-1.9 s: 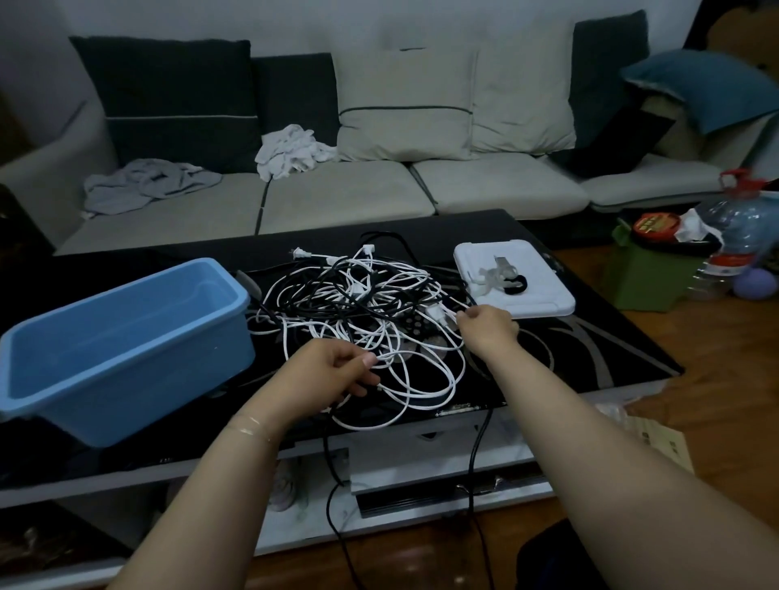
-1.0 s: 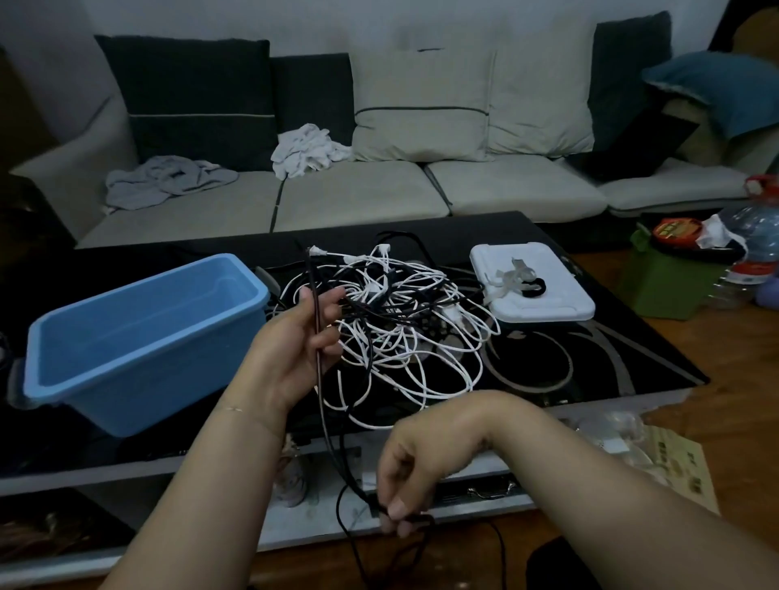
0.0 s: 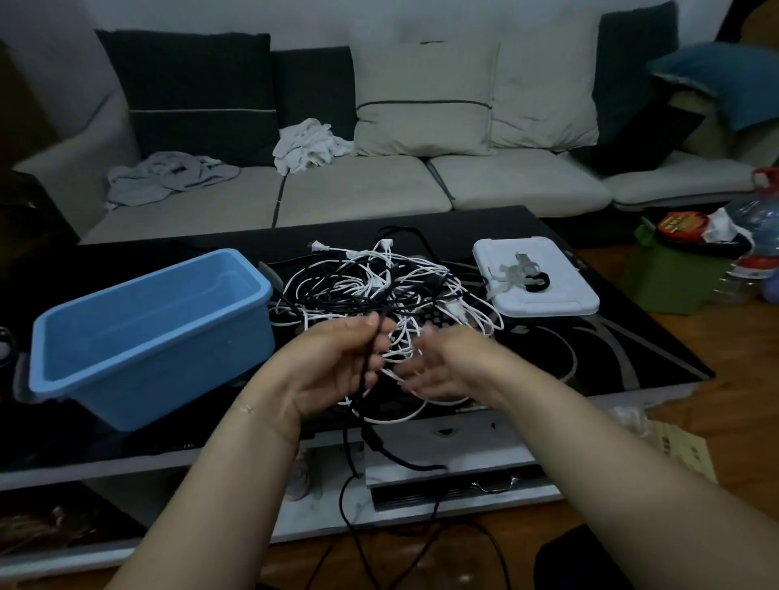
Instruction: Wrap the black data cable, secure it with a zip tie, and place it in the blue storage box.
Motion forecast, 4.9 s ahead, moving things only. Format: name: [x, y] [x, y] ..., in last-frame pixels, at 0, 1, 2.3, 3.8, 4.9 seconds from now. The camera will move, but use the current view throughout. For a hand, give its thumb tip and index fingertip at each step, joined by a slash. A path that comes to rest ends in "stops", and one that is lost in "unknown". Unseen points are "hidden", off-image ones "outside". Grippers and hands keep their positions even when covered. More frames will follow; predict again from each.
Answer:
black data cable: [365, 428] [449, 439] [416, 438] [470, 437] [363, 370]
left hand: [383, 318]/[399, 329] [419, 327]/[413, 397] [317, 276]/[336, 282] [399, 321]/[393, 364] [359, 297]/[384, 305]
right hand: [418, 330]/[400, 353] [374, 393]/[389, 421] [384, 330]/[376, 327] [401, 316]/[409, 345] [363, 379]/[372, 370]

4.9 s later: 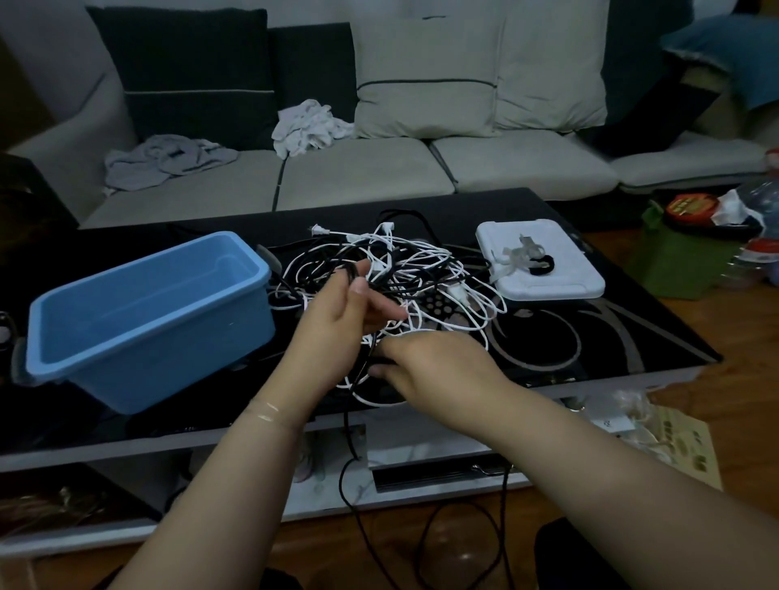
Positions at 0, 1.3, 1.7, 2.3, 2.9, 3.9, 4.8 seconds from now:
black data cable: [364, 353] [390, 353] [389, 344] [370, 349] [357, 331] [396, 347] [362, 332]
left hand: [359, 278]/[385, 287] [397, 310]/[421, 331] [394, 300]/[425, 321] [349, 271]/[391, 277] [350, 269]/[382, 290] [414, 291]/[435, 329] [354, 270]/[398, 310]
right hand: [363, 361]/[373, 352] [413, 277]/[403, 319] [419, 278]/[411, 316] [402, 292]/[396, 317] [376, 365]/[365, 358] [420, 279]/[435, 307] [369, 365]/[378, 374]

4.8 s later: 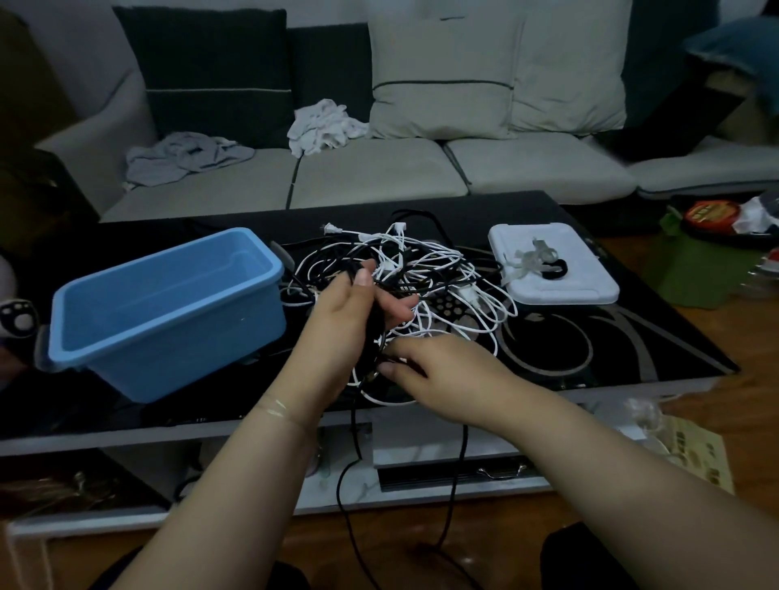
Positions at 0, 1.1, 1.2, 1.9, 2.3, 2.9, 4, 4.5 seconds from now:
black data cable: [372, 331] [420, 323] [423, 326] [390, 347] [363, 326] [415, 349] [370, 332] [340, 285]
left hand: [366, 269]/[409, 310] [444, 306]/[468, 336] [431, 291]/[468, 329] [408, 278]/[452, 298] [356, 260]/[384, 259] [438, 301]/[414, 333] [343, 253]/[398, 261] [359, 265]/[359, 256]
right hand: [378, 364]/[386, 373] [438, 301]/[447, 301] [439, 291]/[444, 298] [426, 292]/[418, 308] [380, 374]/[372, 352] [393, 367]/[401, 361] [412, 302]/[400, 317] [380, 352]/[365, 334]

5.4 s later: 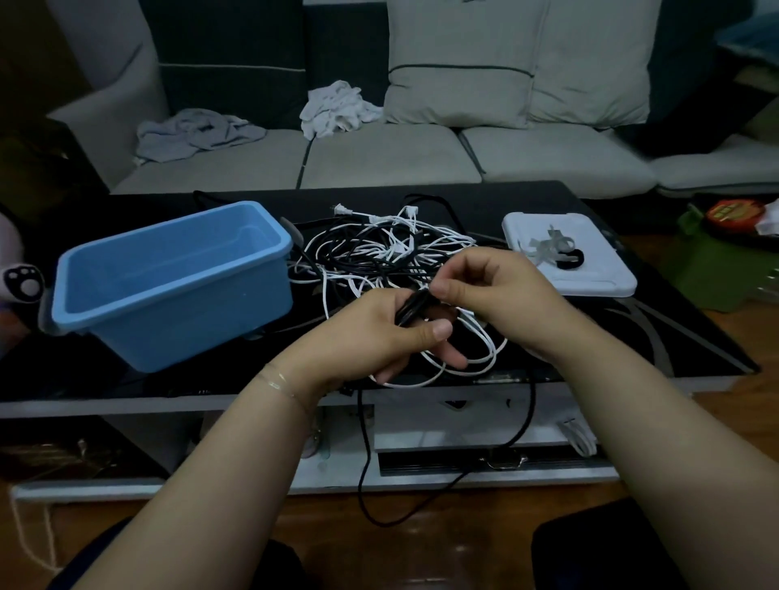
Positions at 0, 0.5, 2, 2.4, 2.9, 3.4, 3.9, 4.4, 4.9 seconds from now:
black data cable: [414, 310] [398, 319] [420, 304] [429, 293] [370, 298] [368, 296] [421, 314] [433, 304] [380, 299]
left hand: [451, 323]/[445, 320] [412, 252]/[464, 293] [461, 314]/[444, 322] [448, 280]/[474, 295] [365, 232]/[416, 237] [350, 226]/[382, 246] [441, 274]/[415, 319] [466, 314]/[466, 318] [385, 238]/[423, 241]
right hand: [425, 289]/[434, 285] [438, 264]/[431, 279] [430, 292]/[442, 281] [465, 258]/[455, 267] [400, 302]/[379, 306] [369, 343]/[366, 344] [395, 326]/[412, 310] [445, 269]/[440, 283] [415, 299]/[395, 290]

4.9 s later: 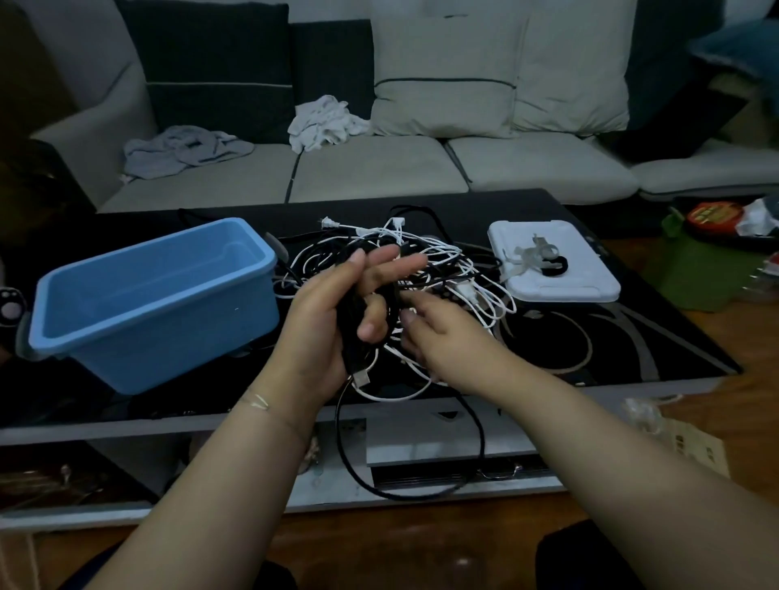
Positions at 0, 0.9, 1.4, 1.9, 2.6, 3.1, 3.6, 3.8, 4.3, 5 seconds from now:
black data cable: [363, 314] [370, 311] [378, 299] [410, 318] [374, 308] [344, 307] [379, 293] [396, 312] [402, 320] [418, 324]
left hand: [364, 253]/[403, 255] [369, 248]/[413, 260] [426, 313]/[383, 312] [441, 326]/[434, 342] [389, 283]/[412, 264] [362, 252]/[366, 240] [413, 292]/[388, 296] [412, 276]/[396, 323] [443, 381]/[445, 342] [424, 336]/[460, 328]
right hand: [399, 312]/[380, 303] [374, 358]/[379, 359] [389, 357]/[390, 354] [432, 285]/[416, 285] [406, 302]/[385, 297] [372, 369]/[357, 336] [383, 368]/[378, 368] [375, 367]/[400, 338] [398, 346]/[426, 312] [443, 278]/[458, 294]

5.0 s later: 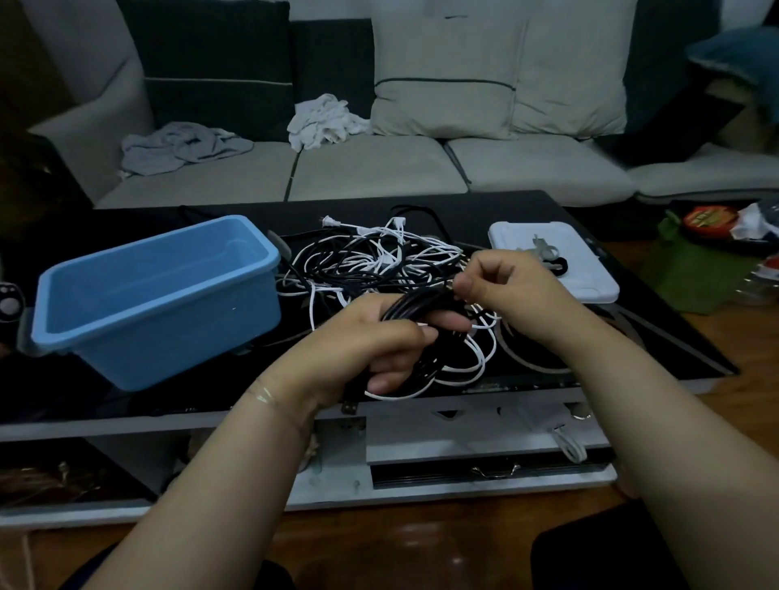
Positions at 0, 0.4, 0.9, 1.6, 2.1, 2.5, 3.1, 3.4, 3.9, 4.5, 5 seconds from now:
black data cable: [424, 322] [374, 290] [324, 282] [360, 272] [413, 301] [418, 322] [421, 317] [442, 299] [425, 287] [422, 282] [412, 282]
gray cable ties: [543, 249] [543, 249] [543, 249] [543, 249] [543, 249] [543, 249] [543, 249] [543, 249] [529, 253] [517, 256] [544, 236]
left hand: [430, 334]/[466, 327] [364, 259]/[403, 243] [315, 243]/[337, 233] [398, 269]/[371, 271] [459, 335]/[441, 310] [407, 255]/[429, 323] [407, 242]/[437, 308] [436, 238]/[464, 289] [421, 245]/[418, 285] [417, 238]/[414, 274] [404, 236]/[406, 271]
right hand: [449, 277]/[462, 294] [419, 287]/[425, 308] [375, 332]/[401, 343] [371, 346]/[371, 350] [431, 284]/[437, 286] [419, 275]/[437, 271] [426, 256]/[437, 303] [450, 239]/[446, 289] [515, 229]/[505, 234] [517, 253]/[519, 251] [559, 199]/[550, 204]

